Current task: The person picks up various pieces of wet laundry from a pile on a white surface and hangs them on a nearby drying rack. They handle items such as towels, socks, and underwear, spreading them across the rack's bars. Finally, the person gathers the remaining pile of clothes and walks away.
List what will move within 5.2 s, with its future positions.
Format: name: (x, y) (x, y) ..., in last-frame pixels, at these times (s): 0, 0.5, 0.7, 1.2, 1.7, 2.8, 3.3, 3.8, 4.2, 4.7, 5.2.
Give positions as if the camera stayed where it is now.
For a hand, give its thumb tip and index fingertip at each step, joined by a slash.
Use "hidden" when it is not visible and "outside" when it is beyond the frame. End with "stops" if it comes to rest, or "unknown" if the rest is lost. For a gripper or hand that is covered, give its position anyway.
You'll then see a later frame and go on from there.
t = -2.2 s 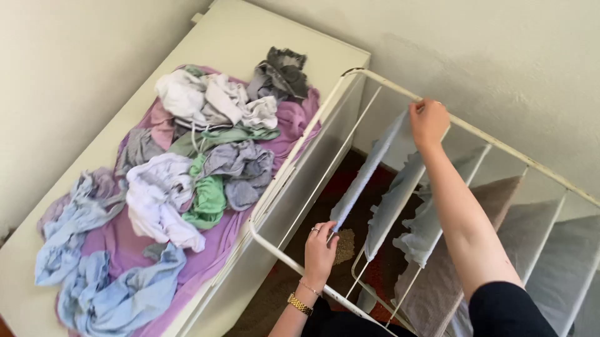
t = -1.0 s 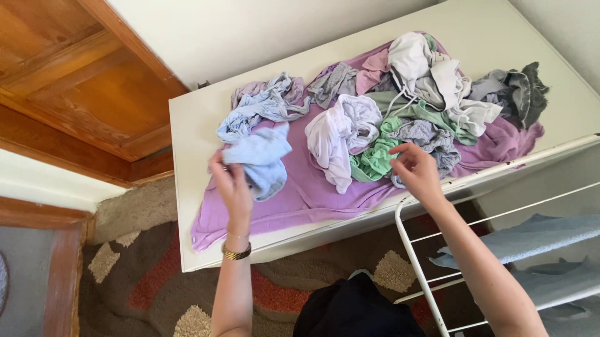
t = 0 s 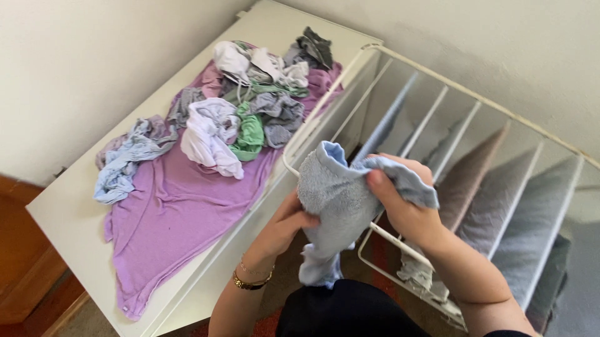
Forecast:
light blue towel with yellow stripe: (339, 204) (419, 253) (435, 253) (402, 233) (377, 215) (361, 222) (366, 223) (386, 208) (363, 229) (387, 200) (353, 230)
left hand: (318, 226)/(320, 182) (377, 283)/(391, 230) (368, 252)/(350, 238) (302, 164)/(308, 163) (313, 162)/(311, 170) (321, 180)/(310, 183) (295, 158)/(295, 163) (302, 140)/(307, 153) (295, 181)/(296, 174) (298, 153)/(296, 163) (310, 203)/(305, 186)
right hand: (372, 173)/(368, 187) (460, 224)/(473, 254) (516, 206)/(498, 226) (594, 195)/(552, 192) (473, 205)/(466, 217) (428, 240)/(440, 247) (500, 222)/(493, 211) (511, 190)/(500, 192) (468, 242)/(480, 226) (517, 213)/(509, 205) (427, 259)/(442, 248)

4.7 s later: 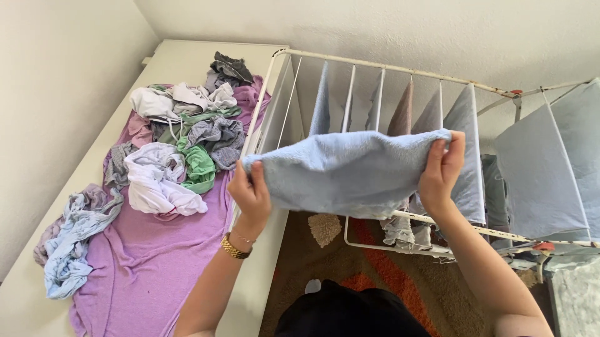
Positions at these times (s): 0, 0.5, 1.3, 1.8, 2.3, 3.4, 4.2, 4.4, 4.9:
light blue towel with yellow stripe: (347, 173) (330, 212) (332, 171) (334, 198) (335, 178) (335, 197) (317, 220) (275, 210) (159, 219)
left hand: (254, 163)/(256, 173) (283, 204)/(273, 191) (227, 144)/(233, 150) (269, 196)/(259, 186) (230, 151)/(238, 163) (237, 159)/(245, 164) (313, 202)/(314, 198) (250, 173)/(250, 173) (25, 196)/(28, 187)
right hand: (446, 141)/(438, 139) (399, 210)/(407, 196) (444, 123)/(439, 129) (400, 190)/(406, 179) (444, 134)/(436, 146) (426, 149)/(438, 133) (325, 161)/(310, 152) (293, 188)/(275, 197) (327, 234)/(318, 229)

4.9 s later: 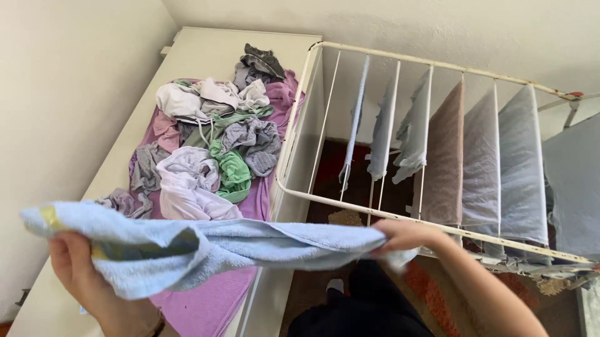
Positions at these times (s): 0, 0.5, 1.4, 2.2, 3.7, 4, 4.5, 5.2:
light blue towel with yellow stripe: (206, 245) (275, 194) (329, 160) (327, 121) (328, 135) (332, 135) (332, 119) (330, 116)
right hand: (376, 253)/(364, 246) (343, 71)/(337, 62) (307, 143)/(311, 144) (323, 55)/(332, 60) (343, 124)/(340, 122) (341, 82)/(341, 78) (339, 64)/(342, 67) (318, 84)/(316, 80)

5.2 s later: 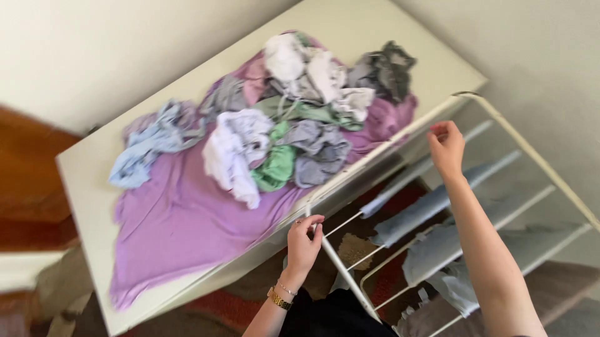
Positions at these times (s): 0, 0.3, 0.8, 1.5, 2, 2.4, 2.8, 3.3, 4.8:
white garment with red trim: (234, 152) (234, 152) (228, 152) (144, 206) (92, 185) stops
pink garment: hidden hidden hidden (232, 165) (226, 164) (180, 180) (173, 188) (165, 150) (149, 208)
pale green and grey clothes bunch: (309, 117) (309, 117) (309, 117) (309, 117) (309, 117) (309, 117) (315, 122) (250, 152) (132, 177)
bright green garment: (275, 164) (275, 164) (275, 164) (275, 164) (275, 164) (237, 148) (186, 138) stops
white drawstring shorts: (314, 73) (314, 73) (314, 73) (314, 73) (314, 73) (314, 73) (314, 73) (314, 73) (194, 137)
left hand: (320, 225)/(324, 217) (273, 226)/(274, 218) (236, 160)/(216, 148) (133, 206)/(130, 208) (179, 176)/(166, 149) (169, 182)/(177, 177) (145, 180)/(143, 174) (208, 196)/(176, 162) (176, 164)/(180, 153)
right hand: (430, 136)/(431, 130) (368, 148)/(368, 139) (294, 155)/(292, 147) (262, 159)/(259, 151) (243, 175)/(239, 167) (280, 136)/(290, 114) (311, 134)/(316, 138) (200, 184)/(197, 178) (177, 188)/(175, 182)

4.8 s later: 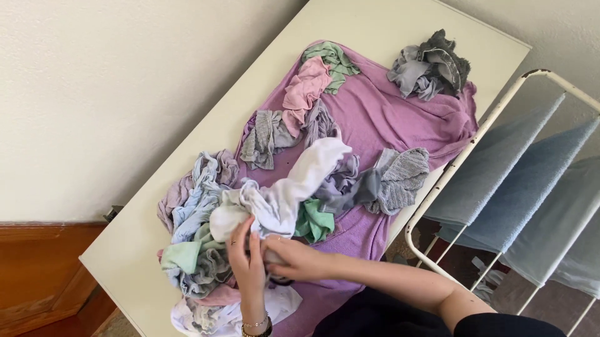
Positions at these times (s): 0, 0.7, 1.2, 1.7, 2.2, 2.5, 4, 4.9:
white drawstring shorts: (272, 198) (273, 203) (269, 213) stops
lavender-grey underwear: (408, 70) (405, 64) (404, 83) (418, 169) outside outside outside outside
left hand: (255, 234)/(250, 218) (284, 234)/(273, 219) (288, 224)/(278, 208) (379, 205)/(366, 186) (456, 232)/(454, 227) outside outside outside
right hand: (271, 263)/(265, 256) (392, 87)/(394, 75) (415, 53)/(416, 45) (471, 113)/(477, 110) outside outside outside outside

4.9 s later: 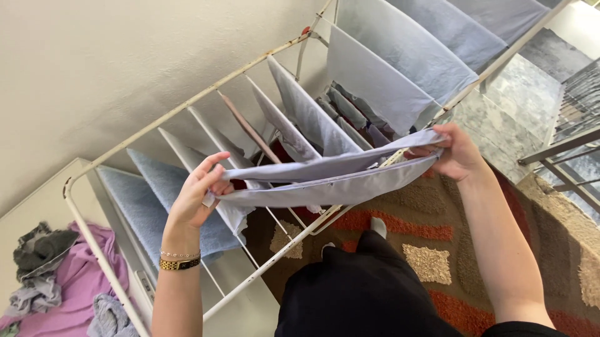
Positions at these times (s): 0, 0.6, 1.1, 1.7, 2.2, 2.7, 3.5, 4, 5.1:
lavender-grey underwear: (328, 180) (393, 152) (443, 100) (399, 158) (404, 165) (407, 152) (417, 132) hidden hidden
small light grey garment: (34, 296) (34, 296) (34, 296) (34, 296) (34, 296) (34, 296) (34, 296) (34, 296) outside
left hand: (225, 172)/(230, 155) (263, 168)/(269, 162) (322, 85)/(329, 80) (337, 136)/(341, 135) (375, 148)/(370, 153) (413, 128)/(409, 132) (317, 162)/(317, 148) (149, 286)/(141, 276) outside
right hand: (427, 136)/(438, 145) (503, 134)/(483, 116) (573, 130)/(569, 125) (430, 211)/(427, 211) (410, 210)/(410, 210) (421, 159)/(422, 162) (375, 128)/(377, 130) (271, 171)/(274, 174) (214, 186)/(217, 190)

